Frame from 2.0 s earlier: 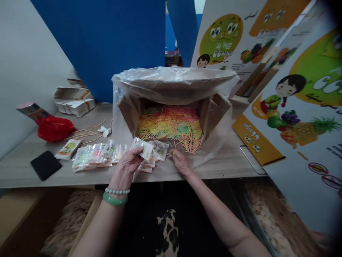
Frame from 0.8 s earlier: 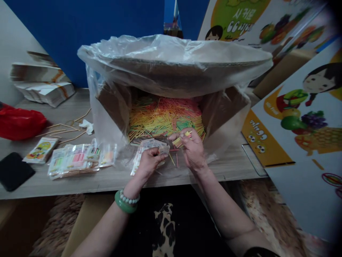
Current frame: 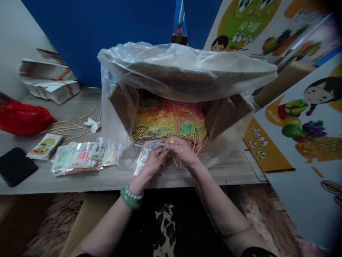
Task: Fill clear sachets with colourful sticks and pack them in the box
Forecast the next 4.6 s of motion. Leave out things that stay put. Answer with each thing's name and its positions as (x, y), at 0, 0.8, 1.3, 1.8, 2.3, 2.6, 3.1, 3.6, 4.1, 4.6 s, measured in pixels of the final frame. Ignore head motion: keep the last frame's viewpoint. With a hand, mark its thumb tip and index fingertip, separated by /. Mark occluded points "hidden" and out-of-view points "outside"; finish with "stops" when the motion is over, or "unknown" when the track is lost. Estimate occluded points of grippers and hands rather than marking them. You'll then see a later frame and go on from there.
clear printed sachet: (166, 150) (160, 153) (129, 165) (111, 151) (109, 156) stops
clear printed sachet: hidden hidden hidden (157, 154) (161, 153) (166, 152) (162, 156) (184, 184) (172, 180) (172, 179)
left hand: (172, 150)/(168, 158) (162, 149)/(161, 151) (134, 158)/(132, 159) (108, 144)/(109, 144) (144, 157)/(137, 155) (141, 156)/(137, 152) (168, 158)/(165, 156) (177, 181)/(181, 185) (165, 180)/(170, 183) (165, 181)/(169, 184)
right hand: (167, 145)/(168, 147) (163, 152)/(165, 157) (148, 164)/(146, 166) (162, 154)/(167, 147) (165, 151)/(168, 143) (171, 151)/(169, 141) (171, 151)/(168, 152) (190, 150)/(184, 148) (177, 150)/(172, 148) (169, 152)/(168, 147)

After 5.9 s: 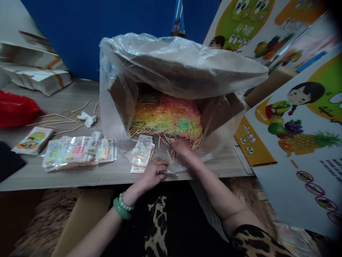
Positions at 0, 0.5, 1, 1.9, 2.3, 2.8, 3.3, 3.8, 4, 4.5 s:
clear printed sachet: (169, 171) (156, 157) (155, 145) (158, 154) (159, 157) (156, 156) stops
bunch of colourful sticks: (173, 141) (168, 140) (164, 143) (170, 140) (170, 140) (164, 145) (171, 142) (163, 146) stops
left hand: (164, 175)/(166, 177) (158, 162)/(160, 165) (156, 149)/(154, 146) (157, 158)/(155, 164) (161, 155)/(160, 152) (161, 156)/(157, 158) (160, 158)/(152, 163) (162, 158)/(156, 161) (161, 157)/(155, 161) (159, 158)/(153, 162)
right hand: (173, 142)/(172, 143) (165, 141)/(164, 144) (163, 149)/(159, 150) (169, 140)/(168, 141) (168, 141)/(167, 140) (163, 149)/(160, 149) (174, 132)/(173, 134) (167, 138)/(167, 140) stops

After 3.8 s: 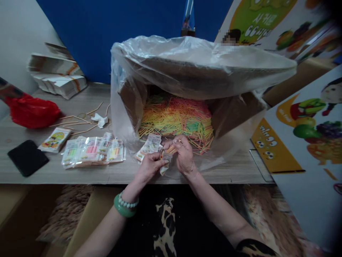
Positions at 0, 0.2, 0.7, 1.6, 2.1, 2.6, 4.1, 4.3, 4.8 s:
clear printed sachet: (164, 161) (164, 161) (163, 161) (165, 153) (158, 155) (119, 151) (113, 155) stops
clear printed sachet: hidden hidden hidden hidden hidden (153, 143) (167, 158) (166, 159) (159, 160)
bunch of colourful sticks: (171, 149) (172, 148) (171, 148) (165, 155) hidden hidden hidden hidden hidden
left hand: (170, 161)/(163, 164) (169, 160)/(163, 163) (167, 161)/(161, 165) (164, 147)/(168, 145) (158, 152)/(164, 151) (113, 144)/(115, 136) (174, 156)/(172, 155) (173, 157)/(170, 156) (164, 156)/(161, 156)
right hand: (175, 140)/(175, 143) (177, 140)/(176, 143) (175, 139)/(176, 142) (170, 147)/(168, 147) (160, 155)/(160, 156) (157, 148)/(160, 145) (209, 132)/(206, 131) (209, 131)/(206, 131) (193, 136)/(191, 138)

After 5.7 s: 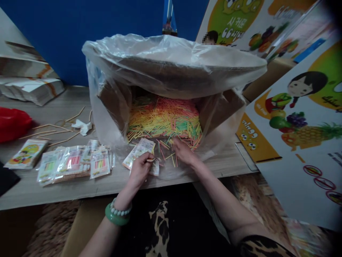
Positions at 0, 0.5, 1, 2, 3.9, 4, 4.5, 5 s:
clear printed sachet: (153, 166) (155, 167) (153, 168) (154, 154) hidden (156, 166) (150, 157) (106, 161)
bunch of colourful sticks: (172, 142) hidden hidden (170, 141) (158, 151) (157, 152) (151, 160) hidden
left hand: (151, 165)/(155, 163) (152, 167)/(156, 165) (151, 164)/(155, 164) (156, 153)/(156, 154) unknown

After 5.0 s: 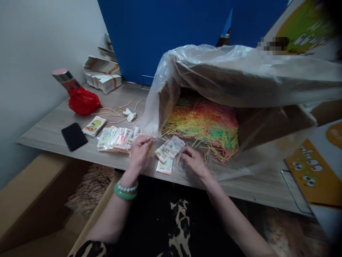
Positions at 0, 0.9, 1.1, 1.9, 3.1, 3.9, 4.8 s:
clear printed sachet: (147, 145) (140, 144) stops
clear printed sachet: (174, 146) (177, 145) (179, 143) (183, 149) (176, 146) (204, 163) (191, 151)
left hand: (155, 140)/(157, 141) (168, 146)/(169, 148) (167, 148)/(168, 148) (189, 149)/(182, 154) (177, 145)/(177, 143) (199, 159)/(204, 161) (196, 152)/(193, 145)
right hand: (182, 154)/(181, 154) (176, 152)/(177, 149) (181, 149)/(178, 150) (188, 149)/(186, 153) (225, 133)/(221, 129) unknown

